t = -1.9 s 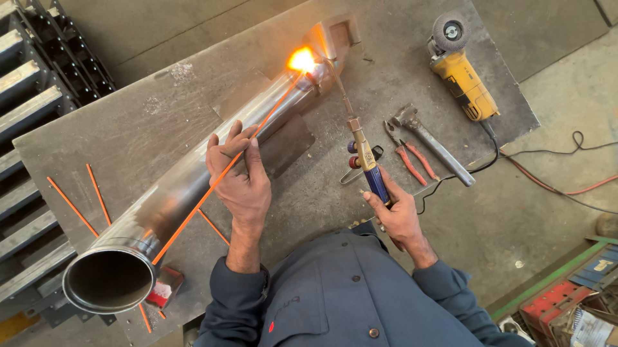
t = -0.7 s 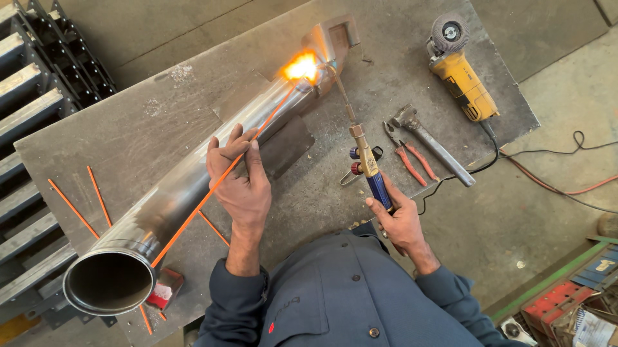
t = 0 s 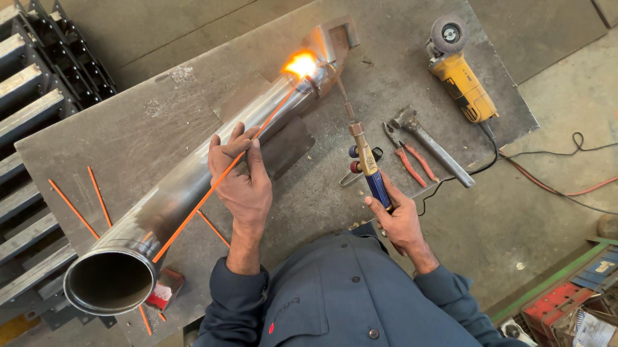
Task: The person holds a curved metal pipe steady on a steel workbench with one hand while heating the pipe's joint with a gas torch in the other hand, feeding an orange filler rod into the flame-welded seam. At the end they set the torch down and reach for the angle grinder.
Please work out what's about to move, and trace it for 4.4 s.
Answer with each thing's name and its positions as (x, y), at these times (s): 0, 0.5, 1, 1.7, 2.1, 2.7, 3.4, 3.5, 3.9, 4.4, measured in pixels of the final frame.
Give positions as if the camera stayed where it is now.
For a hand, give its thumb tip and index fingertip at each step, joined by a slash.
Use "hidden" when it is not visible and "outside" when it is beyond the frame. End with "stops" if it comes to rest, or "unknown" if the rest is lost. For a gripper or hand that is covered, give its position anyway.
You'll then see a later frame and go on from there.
gas torch with blue handle: (364, 153) (363, 148) (362, 149) (362, 150) (361, 148) (361, 149) (360, 150) (360, 150) (362, 149) (362, 140)
long orange filler rod: (228, 171) (226, 166) (224, 165) (225, 164) (225, 163) (223, 163) (224, 162) (225, 161) (227, 157) (222, 155)
left hand: (252, 142)/(247, 146) (247, 138)/(242, 141) (249, 137)/(244, 139) (250, 136)/(245, 139) (250, 133)/(243, 136) (250, 133)/(245, 135) (248, 133)/(243, 136) (249, 132)/(244, 134) (250, 128)/(246, 130) (238, 130)/(238, 130)

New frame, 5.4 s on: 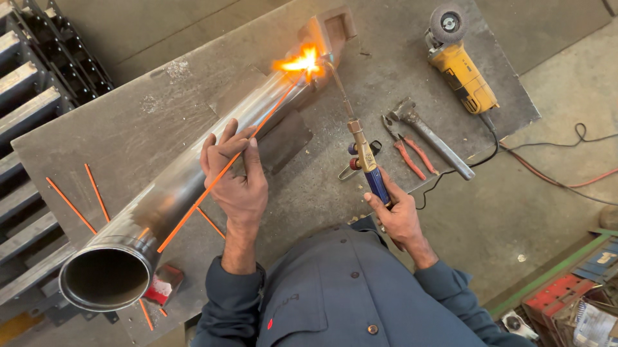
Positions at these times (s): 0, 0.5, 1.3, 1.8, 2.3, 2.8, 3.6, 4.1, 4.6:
gas torch with blue handle: (363, 150) (364, 150) (365, 151) (365, 153) (367, 152) (366, 151) (379, 149) (380, 152) (361, 156)
long orange filler rod: (230, 165) (232, 160) (232, 161) (234, 161) (237, 156) (233, 158) (238, 153) (240, 153) (238, 140)
left hand: (249, 139)/(244, 145) (250, 139)/(245, 143) (253, 137)/(248, 143) (253, 137)/(248, 143) (253, 136)/(250, 140) (255, 133)/(250, 137) (254, 133)/(251, 137) (257, 132)/(254, 135) (254, 121)/(251, 115)
right hand: (366, 197)/(376, 168) (367, 197)/(378, 167) (368, 198)/(378, 169) (367, 199)/(377, 168) (367, 197)/(377, 168) (368, 196)/(378, 167) (379, 197)/(377, 186) (369, 189)/(373, 191) (348, 188)/(351, 193)

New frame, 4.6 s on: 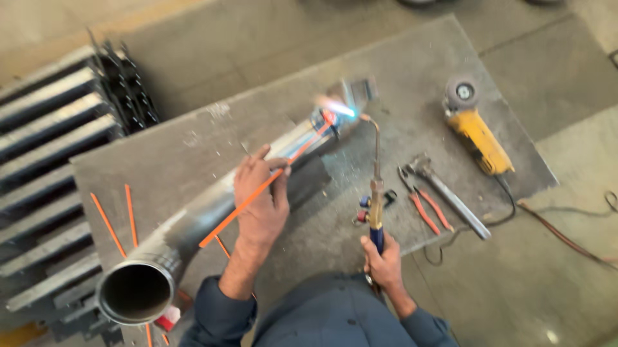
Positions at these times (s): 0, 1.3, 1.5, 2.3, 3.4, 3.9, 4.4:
gas torch with blue handle: (376, 205) (432, 196) (437, 193) (387, 211) (359, 202) stops
long orange filler rod: (268, 182) (283, 198) (289, 198) (263, 188) (247, 166) (250, 168) (245, 173)
left hand: (283, 167)/(282, 163) (291, 188)/(299, 186) (297, 187)/(304, 186) (273, 184)/(274, 179) (269, 155)/(264, 152) (268, 159)/(265, 153) (265, 162)/(259, 162)
right hand: (361, 234)/(363, 239) (420, 234)/(422, 238) (426, 233)/(427, 236) (374, 247)/(373, 260) (349, 224)/(349, 237) stops

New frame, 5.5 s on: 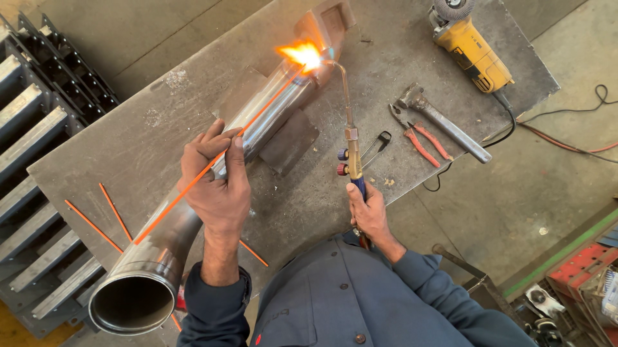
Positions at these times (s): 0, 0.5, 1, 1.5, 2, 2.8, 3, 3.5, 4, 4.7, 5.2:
gas torch with blue handle: (353, 156) (354, 159) (353, 159) (357, 156) (363, 158) stops
long orange filler rod: (218, 158) (221, 156) (220, 158) (237, 195) (252, 220) (315, 205) (315, 206) (313, 206) (319, 204) (326, 195) (324, 192)
left hand: (236, 138)/(228, 146) (240, 136)/(233, 141) (242, 134)/(235, 141) (255, 185)/(251, 178) (278, 203)/(284, 205) (350, 184)/(359, 175) (350, 184)/(360, 175) (348, 182)/(358, 179) (348, 182)/(357, 178) (350, 178)/(358, 174) (349, 177)/(354, 172)
right hand: (348, 183)/(350, 196) (349, 185)/(350, 196) (348, 184)/(348, 195) (352, 185)/(352, 199) (361, 190)/(353, 193) (371, 201)/(368, 172) (371, 201)/(368, 173) (369, 201)/(365, 174) (369, 201)/(366, 174) (370, 199)/(367, 173) (366, 197)/(367, 172)

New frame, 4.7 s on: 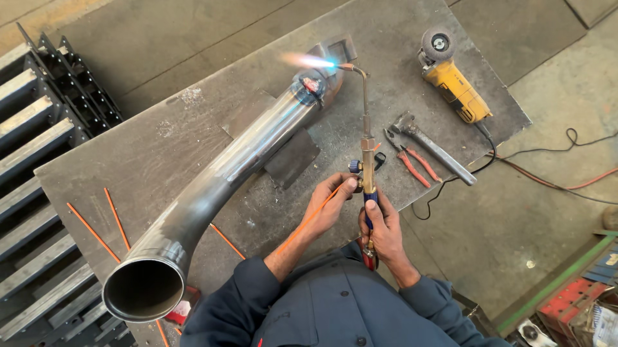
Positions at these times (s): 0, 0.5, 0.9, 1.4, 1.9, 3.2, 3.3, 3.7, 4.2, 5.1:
gas torch with blue handle: (368, 166) (365, 167) (360, 169) (354, 169) stops
long orange filler rod: (329, 198) (327, 196) (292, 199) (222, 177) (231, 152) (246, 157) (245, 157) (248, 155) stops
left hand: (352, 182)/(358, 181) (351, 183)/(355, 180) (317, 179)/(325, 174) (251, 147)/(250, 140) (264, 131)/(259, 131) (275, 131)/(274, 133) stops
right hand: (370, 202)/(366, 181) (366, 201)/(366, 181) (359, 199)/(361, 180) (351, 195)/(355, 177) stops

